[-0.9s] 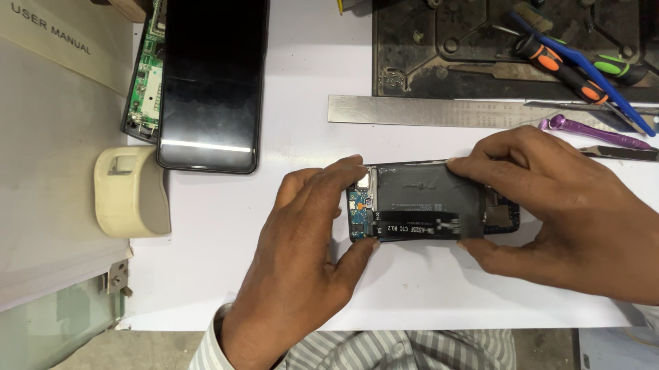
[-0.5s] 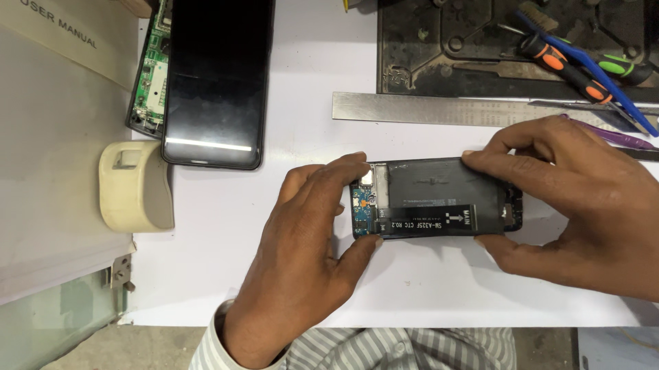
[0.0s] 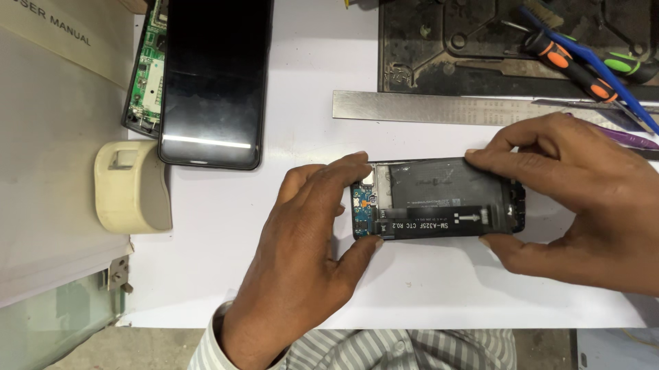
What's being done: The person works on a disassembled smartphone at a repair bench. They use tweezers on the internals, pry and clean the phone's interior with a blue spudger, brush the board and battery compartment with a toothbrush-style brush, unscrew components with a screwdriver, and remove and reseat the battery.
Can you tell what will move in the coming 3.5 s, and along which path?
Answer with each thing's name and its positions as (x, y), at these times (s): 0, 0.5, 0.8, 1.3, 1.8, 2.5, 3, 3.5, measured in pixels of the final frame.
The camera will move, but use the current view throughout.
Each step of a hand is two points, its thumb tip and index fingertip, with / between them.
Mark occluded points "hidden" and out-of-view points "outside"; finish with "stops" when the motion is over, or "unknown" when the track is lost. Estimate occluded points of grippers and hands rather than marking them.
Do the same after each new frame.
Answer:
disassembled smartphone: (438, 197) (438, 198) (439, 198) (451, 199) (477, 195) (500, 189) (499, 186) (494, 186)
black phone battery: (449, 192) (431, 195) (427, 196) (421, 196) stops
left hand: (373, 245)/(365, 162) (374, 246)/(364, 166) (373, 248)/(364, 164) (388, 253)/(371, 162) (439, 236)/(436, 194) (500, 212)/(514, 145) (498, 215)/(510, 143) (483, 246)/(503, 145)
right hand: (496, 242)/(471, 158) (477, 244)/(458, 163) (478, 241)/(464, 166) (492, 247)/(483, 159) (595, 115)/(605, 111) (593, 123)/(599, 117) (618, 103)/(629, 108) (629, 87)/(653, 64)

